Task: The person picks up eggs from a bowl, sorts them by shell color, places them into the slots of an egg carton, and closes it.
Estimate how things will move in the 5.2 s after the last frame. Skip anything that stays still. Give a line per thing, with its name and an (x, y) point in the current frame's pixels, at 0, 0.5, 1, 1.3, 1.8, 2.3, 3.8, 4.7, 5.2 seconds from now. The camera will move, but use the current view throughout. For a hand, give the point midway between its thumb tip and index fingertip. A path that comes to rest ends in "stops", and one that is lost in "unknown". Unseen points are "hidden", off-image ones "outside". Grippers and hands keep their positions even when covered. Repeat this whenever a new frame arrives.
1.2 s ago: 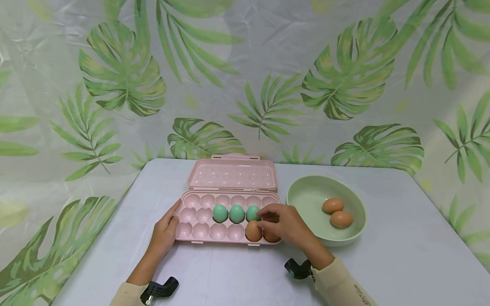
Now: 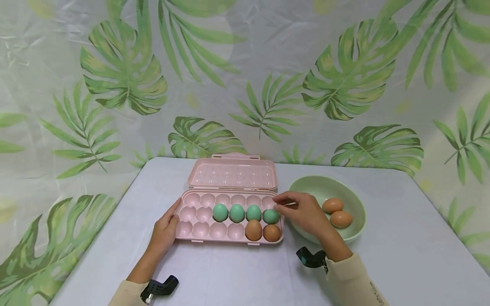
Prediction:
brown egg: (341, 219) (341, 219) (341, 219) (341, 219) (341, 219) (341, 219) (339, 222) (336, 226) (335, 227)
right hand: (276, 203) (290, 200) (309, 198) (315, 198) (326, 198) (334, 200) (329, 212) (327, 219) (329, 223)

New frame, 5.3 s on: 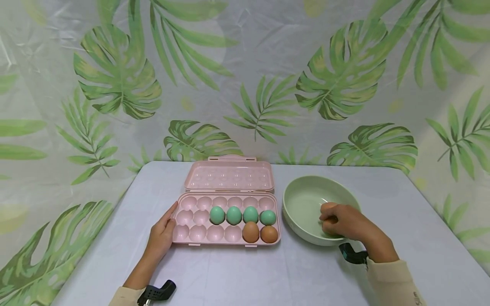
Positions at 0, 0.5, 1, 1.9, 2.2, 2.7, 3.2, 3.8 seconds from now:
brown egg: (331, 226) (331, 226) (327, 224) (317, 218) (314, 217) (310, 213) (305, 210) (300, 205)
right hand: (325, 222) (325, 221) (321, 218) (314, 211) (312, 211) (309, 207) (306, 205) (302, 200)

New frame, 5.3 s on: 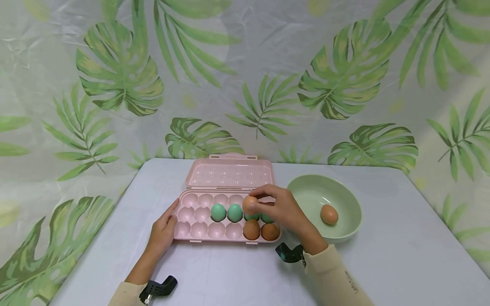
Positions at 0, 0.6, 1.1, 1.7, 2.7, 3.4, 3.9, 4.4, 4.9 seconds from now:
brown egg: (250, 205) (240, 209) (239, 213) (234, 221) (234, 229) stops
right hand: (253, 200) (242, 203) (240, 207) (235, 216) (236, 221) (239, 218) (250, 205) (266, 194) (290, 195)

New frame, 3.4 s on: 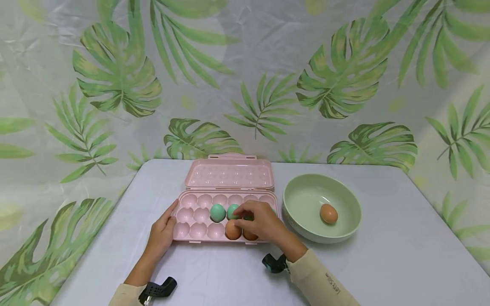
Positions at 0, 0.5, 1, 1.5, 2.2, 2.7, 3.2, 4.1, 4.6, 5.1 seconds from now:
right hand: (238, 218) (249, 206) (265, 194) (290, 195) (316, 196) (325, 200) (328, 203) (322, 208) stops

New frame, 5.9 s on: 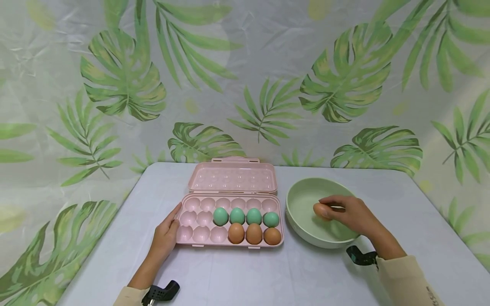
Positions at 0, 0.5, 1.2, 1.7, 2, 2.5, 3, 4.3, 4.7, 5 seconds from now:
brown egg: (323, 212) (315, 208) (299, 203) (281, 203) (270, 205) (254, 208) (239, 216) (221, 228) (219, 231) (218, 231)
right hand: (323, 206) (315, 202) (301, 198) (284, 198) (273, 199) (257, 203) (242, 210) (223, 223) stops

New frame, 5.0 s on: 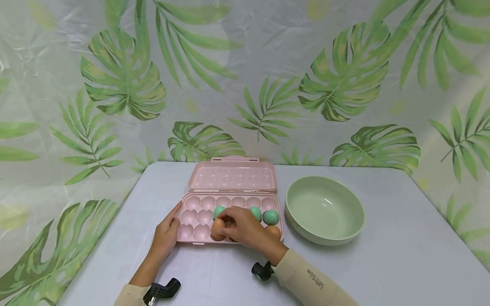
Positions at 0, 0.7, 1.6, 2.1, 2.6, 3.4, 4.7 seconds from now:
left hand: (184, 209) (184, 209) (183, 204) (185, 183) (190, 166) (193, 152) (195, 158)
right hand: (222, 223) (222, 223) (224, 221) (237, 196) (258, 164) (275, 150) (274, 156)

